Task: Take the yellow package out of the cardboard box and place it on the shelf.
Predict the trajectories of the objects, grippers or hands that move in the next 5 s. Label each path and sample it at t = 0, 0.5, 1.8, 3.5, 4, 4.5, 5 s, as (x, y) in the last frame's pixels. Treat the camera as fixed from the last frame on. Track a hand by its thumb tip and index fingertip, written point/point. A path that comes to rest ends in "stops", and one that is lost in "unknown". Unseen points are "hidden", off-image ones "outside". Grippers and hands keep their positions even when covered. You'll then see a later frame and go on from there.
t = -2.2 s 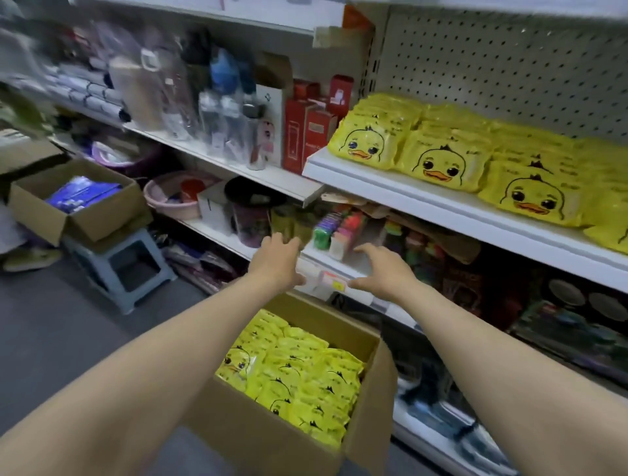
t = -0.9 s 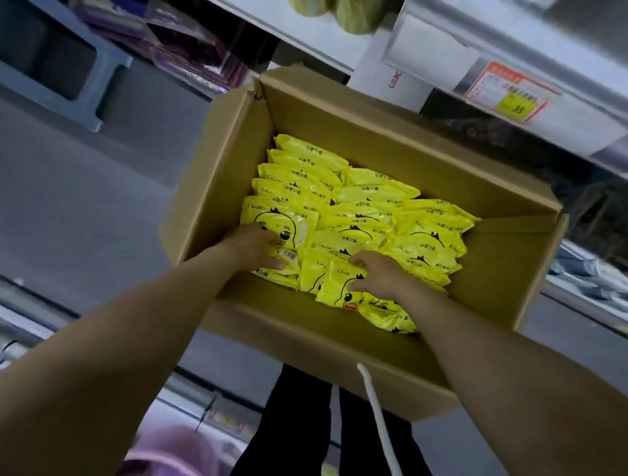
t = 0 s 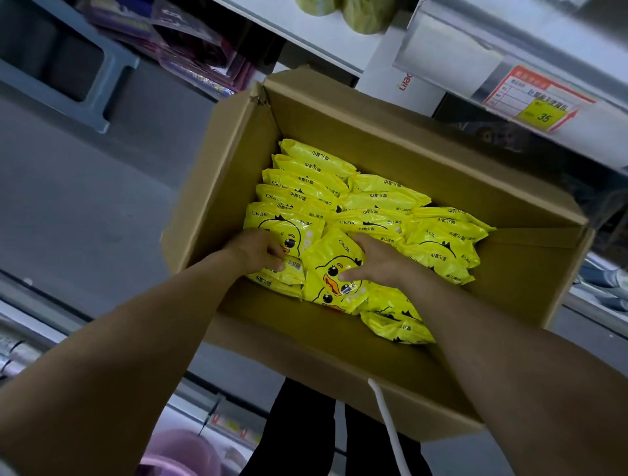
yellow duck wipes pack: (286, 235) (289, 234) outside hidden hidden hidden hidden
yellow duck wipes pack: (336, 272) (360, 264) outside hidden hidden hidden hidden
right hand: (337, 276)/(344, 246) (352, 261)/(372, 249) outside unknown

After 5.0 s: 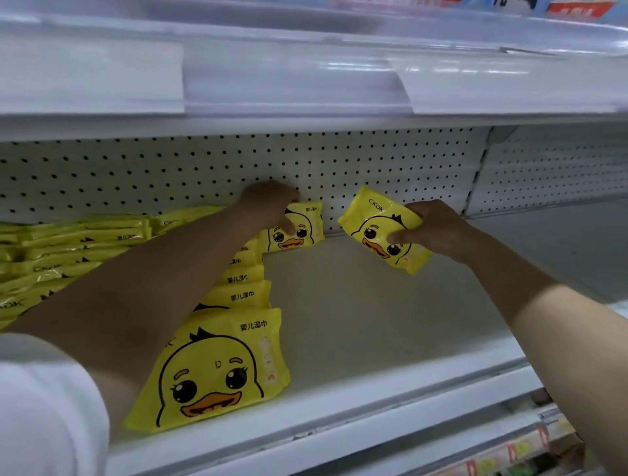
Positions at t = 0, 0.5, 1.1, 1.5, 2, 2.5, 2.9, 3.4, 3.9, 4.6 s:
yellow duck wipes pack: (293, 227) (297, 226) (283, 236) hidden hidden hidden hidden hidden hidden hidden
yellow duck wipes pack: (385, 231) (383, 232) (340, 239) (299, 235) (302, 234) (302, 234) (302, 234) hidden hidden hidden
yellow duck wipes pack: (209, 370) (209, 370) (209, 370) (209, 370) (209, 370) (207, 374) (258, 354) (344, 258) (310, 248) (313, 247)
left hand: (296, 233)/(295, 202) (292, 233)/(296, 194) (336, 232)/(336, 206) (292, 232)/(282, 214) (283, 223)/(263, 194) (244, 335)/(219, 309) (266, 348)/(245, 309) (349, 258)/(336, 217) (316, 247)/(303, 223) (319, 249)/(304, 203)
right hand: (388, 241)/(392, 227) (387, 244)/(390, 229) (340, 242)/(340, 219) (312, 225)/(317, 208) (309, 221)/(317, 197) (247, 359)/(245, 302) (287, 339)/(285, 289) (366, 253)/(372, 241) (368, 246)/(380, 219) (388, 270)/(396, 228)

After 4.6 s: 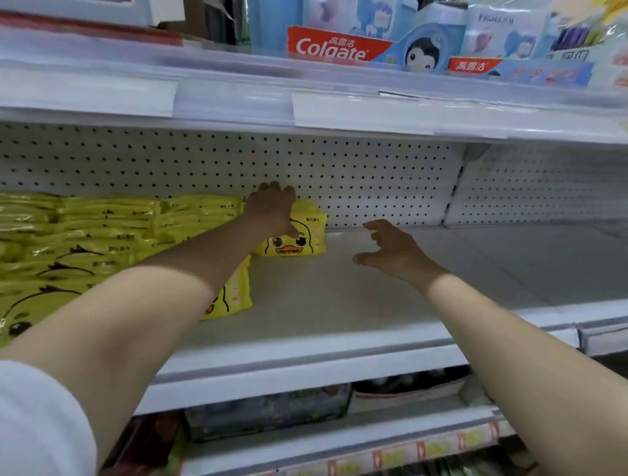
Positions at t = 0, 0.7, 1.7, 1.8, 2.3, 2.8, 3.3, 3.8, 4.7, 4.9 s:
left hand: (298, 238)/(290, 199) outside/(34, 412) outside outside outside outside outside outside outside outside
right hand: (353, 259)/(366, 226) (193, 446)/(191, 349) outside outside outside outside outside outside outside outside

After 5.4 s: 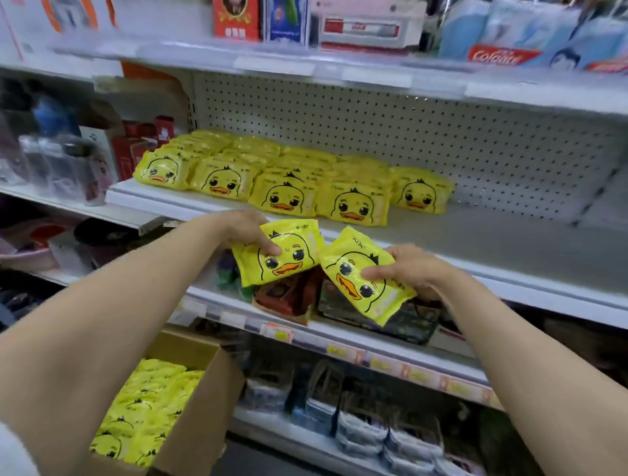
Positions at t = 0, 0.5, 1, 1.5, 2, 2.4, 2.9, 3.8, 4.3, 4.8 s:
yellow duck wipes pack: (282, 252) (414, 175) (429, 189) (423, 194) (417, 197) hidden hidden hidden hidden hidden
yellow duck wipes pack: (365, 275) (458, 239) (495, 239) (488, 228) (465, 222) (463, 206) (442, 214) (419, 207) (420, 200) (422, 200)
left hand: (281, 258)/(277, 248) (410, 179)/(396, 157) (428, 198)/(426, 187) (419, 202)/(419, 180) (472, 207)/(486, 189) (460, 191)/(460, 180) (441, 201)/(437, 189) (408, 209)/(416, 180) (420, 197)/(424, 163) (367, 244)/(352, 211)
right hand: (360, 276)/(366, 272) (457, 238)/(459, 233) (490, 232)/(494, 230) (482, 222)/(484, 221) (463, 215)/(465, 213) (486, 194)/(487, 182) (464, 209)/(473, 202) (425, 211)/(441, 187) (431, 202)/(454, 176) (391, 246)/(405, 212)

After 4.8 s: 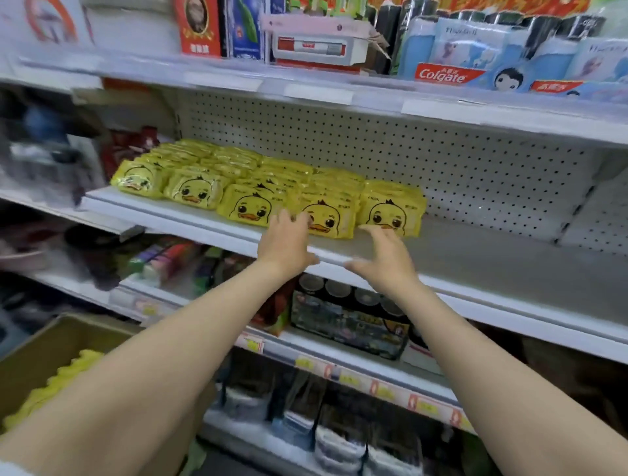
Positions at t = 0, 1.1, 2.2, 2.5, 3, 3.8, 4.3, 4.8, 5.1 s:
yellow duck wipes pack: hidden (24, 415) (82, 443) (75, 424) (65, 363) (109, 320) (288, 266) (385, 194) (395, 208)
yellow duck wipes pack: hidden (75, 435) (111, 467) (107, 453) (92, 406) (159, 369) (324, 346) (431, 274) (467, 250)
left hand: (320, 258)/(307, 224) (44, 384)/(48, 359) (73, 442)/(82, 433) (72, 415)/(69, 419) (60, 348)/(65, 352) (121, 323)/(131, 314) (293, 271)/(297, 260) (389, 203)/(383, 192) (400, 217)/(398, 201)
right hand: (343, 261)/(361, 227) (96, 393)/(122, 369) (114, 464)/(127, 462) (114, 444)/(116, 442) (97, 376)/(122, 396) (159, 367)/(170, 365) (324, 351)/(328, 344) (426, 281)/(432, 276) (459, 255)/(470, 252)

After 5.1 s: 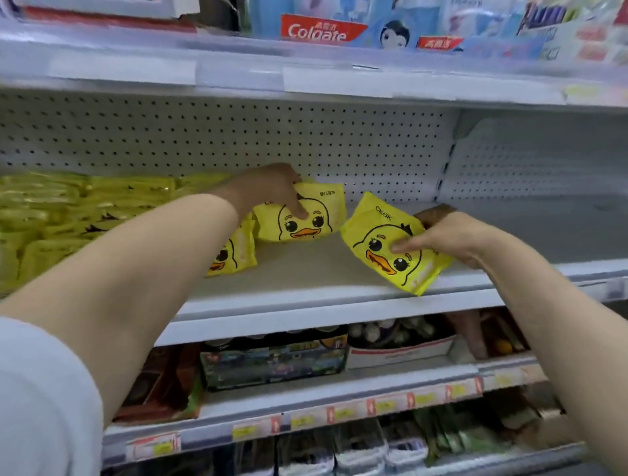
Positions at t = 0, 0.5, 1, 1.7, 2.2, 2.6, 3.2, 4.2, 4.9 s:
yellow duck wipes pack: (301, 213) (294, 227) (284, 228) hidden hidden hidden hidden hidden hidden
yellow duck wipes pack: (394, 244) (371, 233) (349, 230) (298, 235) (294, 236) (305, 237) (305, 237) hidden hidden
left hand: (310, 222)/(301, 201) (299, 234)/(297, 209) (296, 211)/(292, 188) (281, 202)/(272, 188) (267, 230)/(252, 196) (211, 346)/(190, 293) outside outside outside
right hand: (390, 253)/(395, 243) (368, 237)/(371, 228) (349, 237)/(349, 225) (296, 241)/(296, 206) (301, 252)/(298, 203) (274, 324)/(260, 264) outside outside outside

